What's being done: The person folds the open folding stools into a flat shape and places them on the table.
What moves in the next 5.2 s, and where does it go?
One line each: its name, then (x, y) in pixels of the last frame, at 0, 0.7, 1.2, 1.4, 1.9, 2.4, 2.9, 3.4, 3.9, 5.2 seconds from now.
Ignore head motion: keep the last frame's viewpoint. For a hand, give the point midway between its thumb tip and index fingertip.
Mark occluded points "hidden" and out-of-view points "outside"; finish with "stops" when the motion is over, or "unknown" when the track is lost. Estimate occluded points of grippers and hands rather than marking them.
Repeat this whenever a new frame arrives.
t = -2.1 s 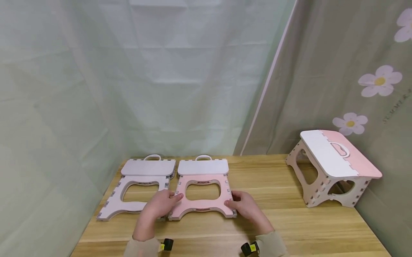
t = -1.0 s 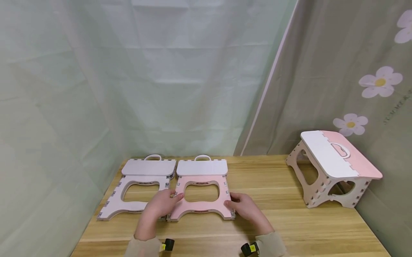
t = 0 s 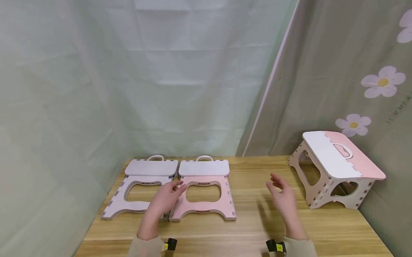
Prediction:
pink and white folding stool: (335, 171) (335, 171) (336, 170) (336, 170) (334, 174) (330, 173) (327, 173) (313, 173) (307, 172) (290, 174)
left hand: (177, 184) (184, 174) (189, 174) (188, 174) (187, 173) (187, 173) (187, 173) (188, 174) (187, 173) (235, 183)
right hand: (263, 178) (329, 189) (323, 189) (322, 190) (314, 191) (312, 191) (316, 191) (310, 188) (313, 190) (300, 192)

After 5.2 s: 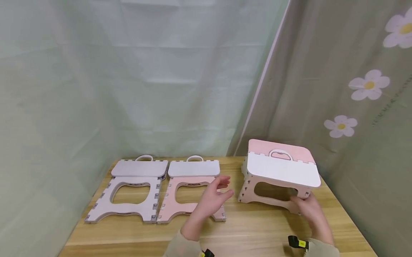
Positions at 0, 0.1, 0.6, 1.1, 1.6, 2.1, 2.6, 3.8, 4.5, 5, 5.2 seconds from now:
pink and white folding stool: (279, 175) (279, 176) (273, 176) (269, 177) stops
left hand: (225, 185) (226, 186) (234, 190) (235, 192) (234, 196) (235, 198) (236, 202) stops
right hand: (289, 192) (289, 192) (285, 190) (279, 195) (277, 199) (277, 200) stops

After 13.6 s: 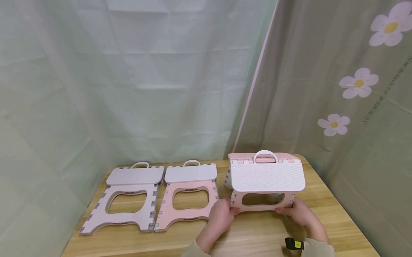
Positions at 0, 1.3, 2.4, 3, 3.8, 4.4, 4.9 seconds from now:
left hand: (230, 207) (231, 207) (230, 207) (231, 206) (228, 199) stops

